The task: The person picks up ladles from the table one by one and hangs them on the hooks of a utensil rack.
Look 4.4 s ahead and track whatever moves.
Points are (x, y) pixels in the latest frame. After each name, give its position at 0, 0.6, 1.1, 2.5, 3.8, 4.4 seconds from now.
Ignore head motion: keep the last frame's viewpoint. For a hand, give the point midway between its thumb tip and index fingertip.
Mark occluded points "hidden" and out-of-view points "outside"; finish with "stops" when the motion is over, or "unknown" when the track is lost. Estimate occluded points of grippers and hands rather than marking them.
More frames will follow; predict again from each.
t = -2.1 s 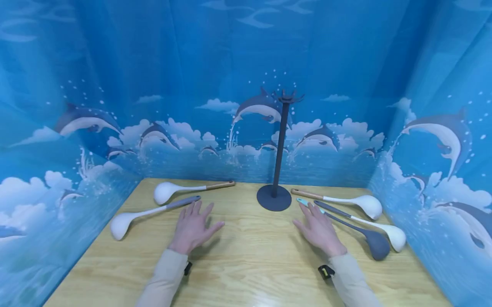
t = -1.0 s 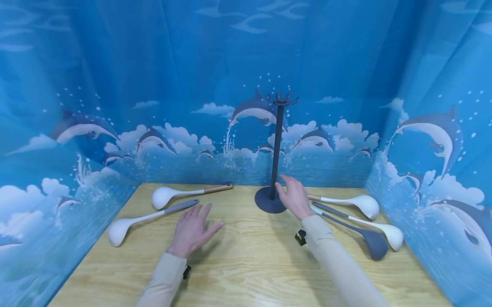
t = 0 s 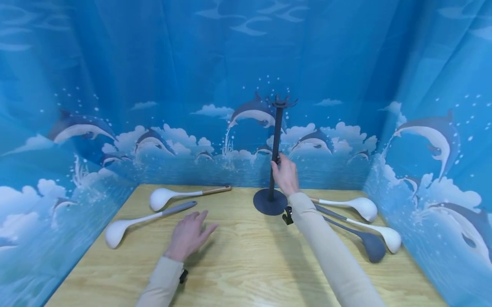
dark gray utensil rack: (274, 160) (274, 161) (272, 164) (266, 176) (265, 181) (265, 181)
left hand: (210, 218) (208, 218) (206, 217) (205, 216) (203, 214) (199, 216)
right hand: (273, 157) (272, 159) (268, 165) (263, 178) (262, 179) (289, 126)

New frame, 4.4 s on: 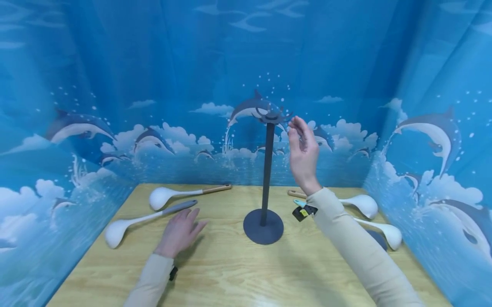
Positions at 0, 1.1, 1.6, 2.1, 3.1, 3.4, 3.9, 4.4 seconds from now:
white ladle with gray handle: (147, 217) (147, 217) (148, 218) (148, 218) (154, 217) (160, 213) (173, 201) (188, 189)
left hand: (200, 215) (174, 205) (168, 210) (165, 215) (168, 211) (176, 207) (188, 193) (197, 183)
right hand: (290, 124) (276, 113) (275, 114) (273, 117) stops

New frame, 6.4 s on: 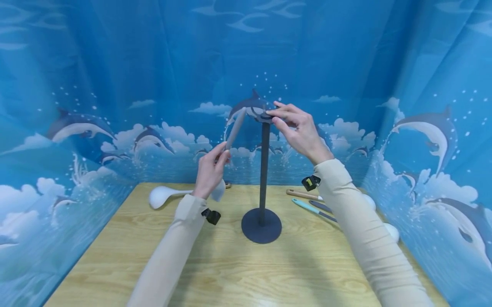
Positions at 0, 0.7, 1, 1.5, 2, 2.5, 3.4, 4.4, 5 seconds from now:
white ladle with gray handle: (224, 155) (229, 150) (231, 149) (232, 151) (240, 154) (246, 156) (250, 158) stops
left hand: (228, 146) (232, 141) (234, 141) (236, 144) (242, 147) (249, 153) (248, 158) (223, 178) (210, 189)

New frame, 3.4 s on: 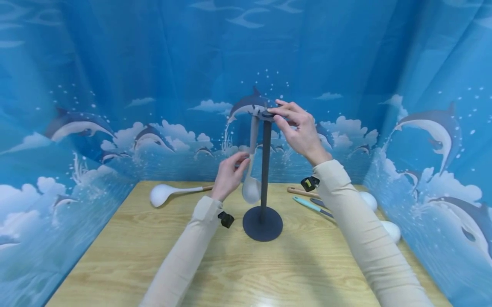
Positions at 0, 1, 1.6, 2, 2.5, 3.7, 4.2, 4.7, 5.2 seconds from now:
white ladle with wooden handle: (190, 190) (190, 190) (190, 190) (190, 191) (191, 191) (190, 196) (193, 202) (202, 191) (207, 179)
left hand: (249, 156) (224, 177) (211, 188) (205, 191) (197, 194) (187, 199) (188, 204) (200, 195) (211, 179)

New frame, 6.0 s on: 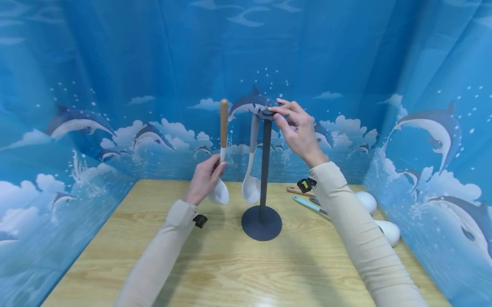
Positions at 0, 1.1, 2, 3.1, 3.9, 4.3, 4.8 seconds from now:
white ladle with wooden handle: (223, 157) (235, 157) (240, 160) (250, 161) stops
left hand: (226, 163) (237, 167) (240, 171) (251, 172) (247, 150) (247, 126) (255, 106)

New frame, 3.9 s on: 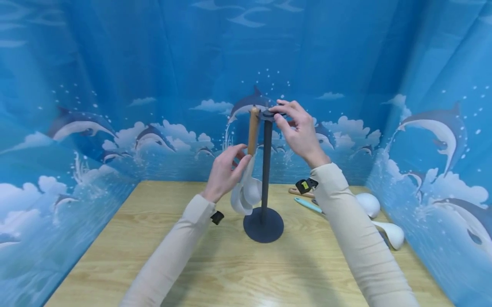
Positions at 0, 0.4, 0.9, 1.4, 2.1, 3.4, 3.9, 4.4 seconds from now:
dark gray ladle with teal handle: (321, 212) (321, 212) (321, 212) (321, 212) (321, 212) (321, 212) (321, 212) (327, 223)
left hand: (248, 152) (248, 127) (256, 107) (269, 111) (272, 115) stops
right hand: (271, 111) (272, 111) (273, 113) (288, 107) (292, 147) (312, 201) (324, 217) (328, 214)

